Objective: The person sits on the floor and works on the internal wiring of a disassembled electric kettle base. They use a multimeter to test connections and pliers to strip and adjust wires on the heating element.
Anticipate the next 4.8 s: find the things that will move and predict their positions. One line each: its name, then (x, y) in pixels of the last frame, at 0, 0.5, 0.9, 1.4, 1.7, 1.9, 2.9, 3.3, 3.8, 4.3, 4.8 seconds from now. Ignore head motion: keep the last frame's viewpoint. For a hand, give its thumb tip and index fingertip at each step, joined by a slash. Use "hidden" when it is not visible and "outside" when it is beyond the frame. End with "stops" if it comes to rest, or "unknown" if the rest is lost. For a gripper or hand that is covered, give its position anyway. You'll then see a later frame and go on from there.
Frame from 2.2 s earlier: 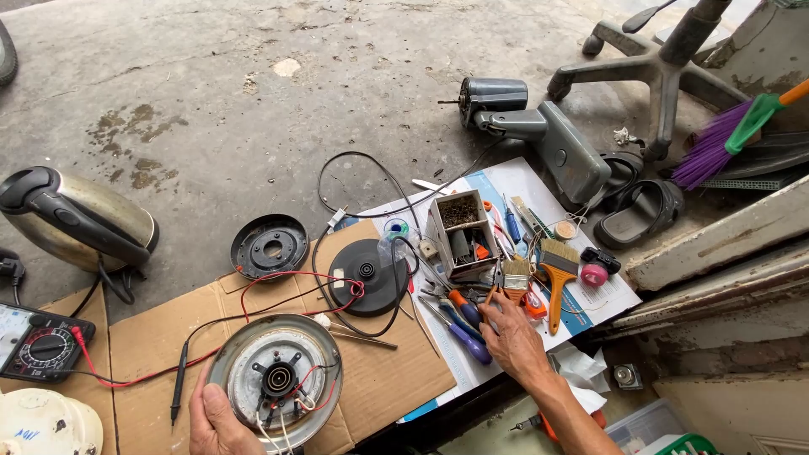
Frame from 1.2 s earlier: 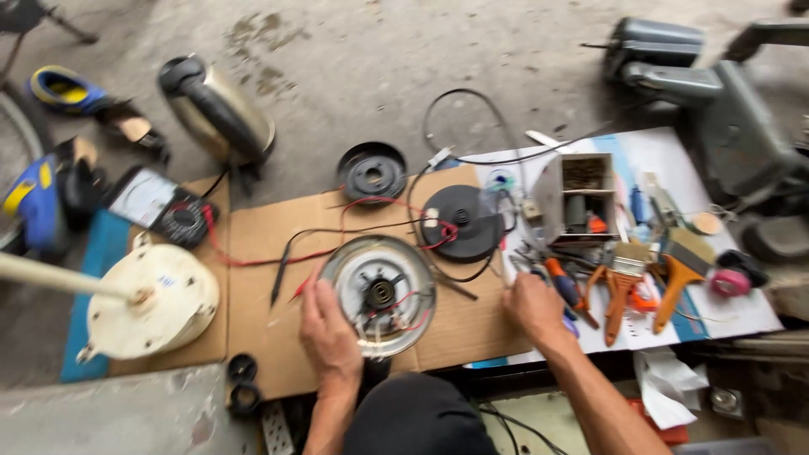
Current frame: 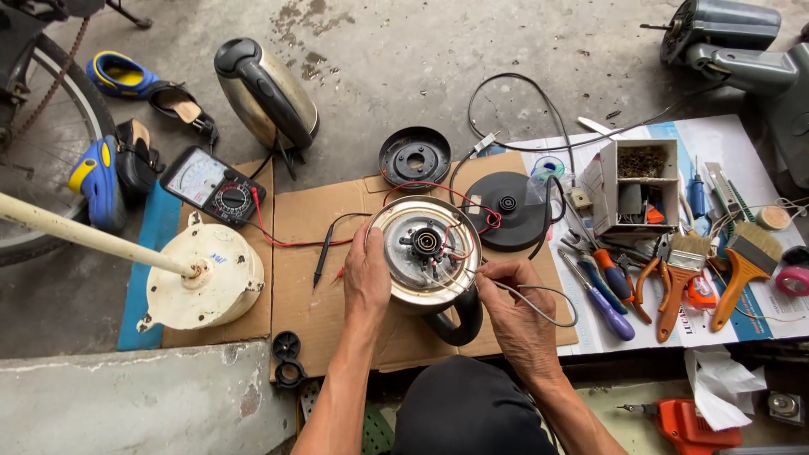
disassembled steel kettle with exposed heating base: (425, 255) (412, 273) (413, 274) (412, 274) (412, 274) (412, 275) (412, 273) stops
looped gray metal wire tool: (536, 301) (543, 297) (548, 292) (541, 293) (540, 287) (543, 290) (538, 281) (540, 277) (543, 288) (543, 290) (544, 305)
left hand: (372, 231)/(373, 220) (354, 271)/(348, 254) (354, 272)/(349, 255) (353, 274)/(348, 258) (353, 274)/(349, 256) (353, 275)/(350, 255) (355, 271)/(352, 251) stops
right hand: (479, 278)/(484, 279) (484, 275)/(477, 290) (483, 281)/(481, 284) (478, 284)/(475, 287) (476, 286)/(472, 292) (478, 283)/(474, 289) (474, 275)/(473, 273) stops

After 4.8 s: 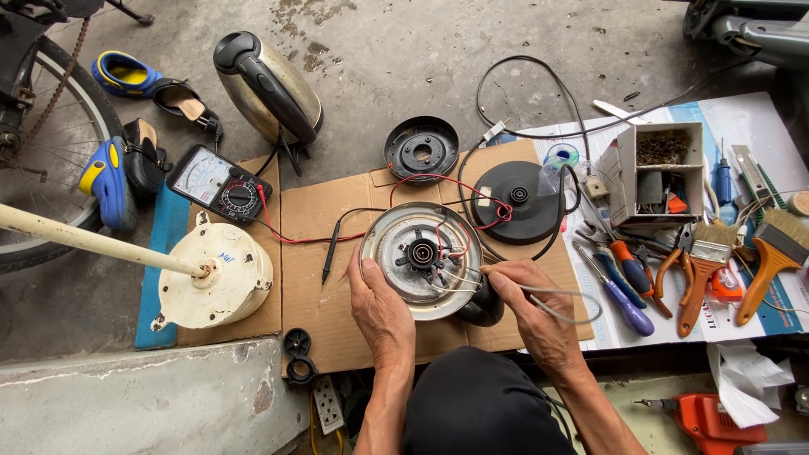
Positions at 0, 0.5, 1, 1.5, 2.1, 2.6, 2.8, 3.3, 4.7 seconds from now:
disassembled steel kettle with exposed heating base: (421, 263) (421, 263) (421, 264) (422, 263) (426, 259) (426, 259) (426, 259) (441, 259) (469, 267)
looped gray metal wire tool: (556, 301) (561, 289) (556, 292) (554, 294) (555, 292) (557, 291) (559, 292) (576, 289) (606, 302)
left hand: (363, 263)/(360, 242) (363, 262)/(360, 243) (362, 264)/(358, 246) (361, 264)/(359, 246) (366, 257)/(363, 240) (366, 256)/(363, 237) (366, 256)/(364, 238) (385, 252)/(378, 231) (461, 291)/(408, 245)
right hand: (492, 273)/(484, 266) (499, 268)/(492, 265) (499, 276)/(488, 276) (497, 276)/(488, 272) (499, 271)/(491, 267) (501, 268)/(490, 265) (504, 270)/(492, 268) (524, 268)/(511, 266) (560, 279)/(548, 282)

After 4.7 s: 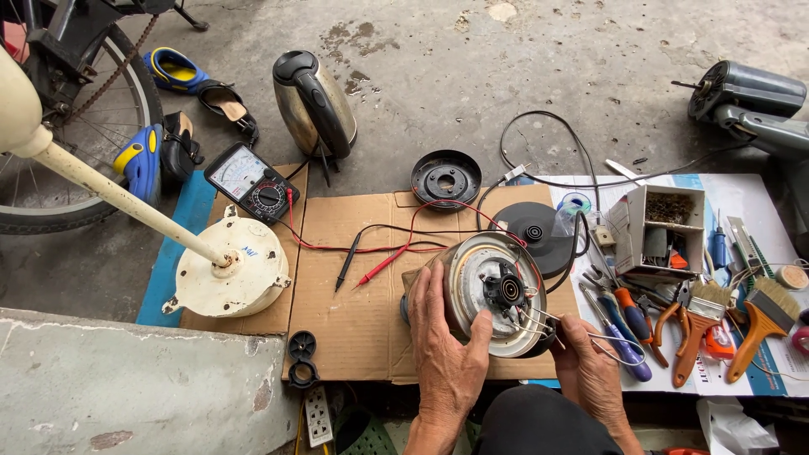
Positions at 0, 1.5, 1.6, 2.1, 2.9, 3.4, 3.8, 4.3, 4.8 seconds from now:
disassembled steel kettle with exposed heating base: (487, 296) (453, 279) (453, 279) (449, 282) stops
looped gray metal wire tool: (609, 346) (485, 250) (473, 251) (469, 273) (471, 265) stops
left hand: (483, 315)/(437, 265) (426, 263)/(408, 241) (426, 264)/(408, 241) (423, 264)/(408, 243) (420, 272)/(404, 247) stops
right hand: (567, 319)/(556, 321) (441, 238)/(438, 237) (437, 241)/(435, 241) (431, 257)/(425, 252) (430, 251)/(426, 242) (425, 255)/(421, 250) (433, 245)/(429, 240) stops

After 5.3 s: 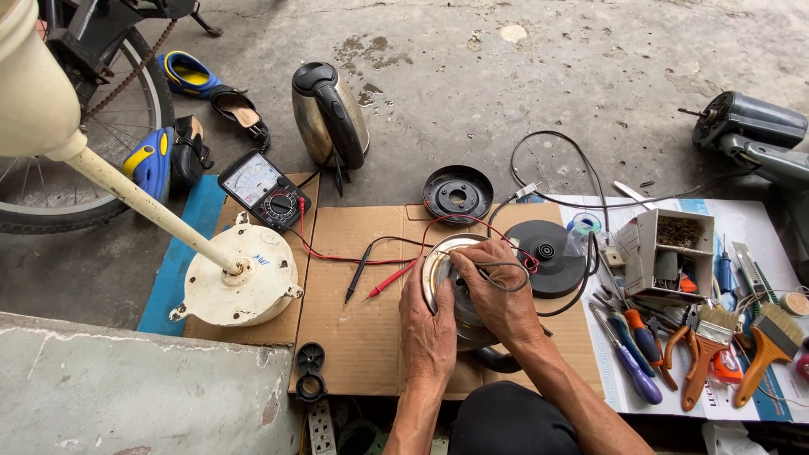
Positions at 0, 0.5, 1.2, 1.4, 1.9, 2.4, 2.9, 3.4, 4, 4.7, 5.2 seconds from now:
disassembled steel kettle with exposed heating base: (465, 294) (465, 293) (465, 295) (465, 298) (464, 299) (465, 301) (476, 291) (481, 286) (479, 286) (461, 302) (458, 306)
looped gray metal wire tool: (498, 274) (493, 273) (490, 284) (491, 288) (490, 290) (493, 291) (592, 357) (585, 348) (594, 348) (580, 344) (579, 348)
left hand: (444, 282)/(424, 257) (443, 280)/(423, 257) (442, 287)/(419, 258) (442, 290)/(418, 261) (448, 287)/(417, 258) (448, 297)/(416, 263) (454, 284)/(415, 268) (459, 276)/(420, 264) (456, 279)/(420, 265) (433, 306)/(402, 285) (429, 312)/(400, 288)
right hand: (456, 257)/(450, 255) (452, 254)/(446, 254) (446, 277)/(442, 278) (445, 283)/(441, 284) (443, 287)/(434, 284) (442, 301)/(439, 305) (530, 320)/(520, 315) (534, 316)/(529, 309) (542, 314)/(532, 312) (528, 316)/(523, 311) (526, 320)/(517, 314)

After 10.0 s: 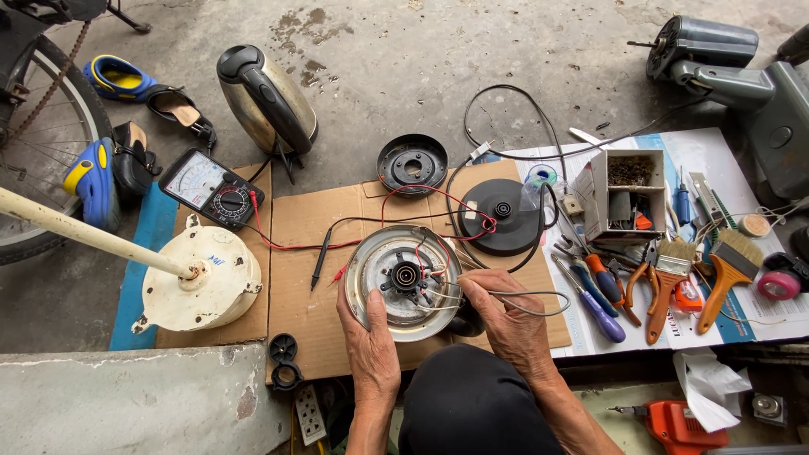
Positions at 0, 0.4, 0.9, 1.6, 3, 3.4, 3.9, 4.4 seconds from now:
disassembled steel kettle with exposed heating base: (404, 283) (404, 282) (406, 284) (405, 280) (418, 278) stops
looped gray metal wire tool: (527, 301) (534, 296) (546, 258) (530, 269) stops
left hand: (370, 297)/(343, 274) (370, 296)/(344, 274) (370, 297)/(346, 275) (373, 290)/(348, 269) (373, 255)/(332, 242) (374, 259)/(385, 232) stops
right hand: (466, 286)/(460, 287) (474, 279)/(468, 277) (534, 288)/(547, 315) (418, 303)/(420, 293) (448, 291)/(447, 285) (458, 293)/(456, 291) stops

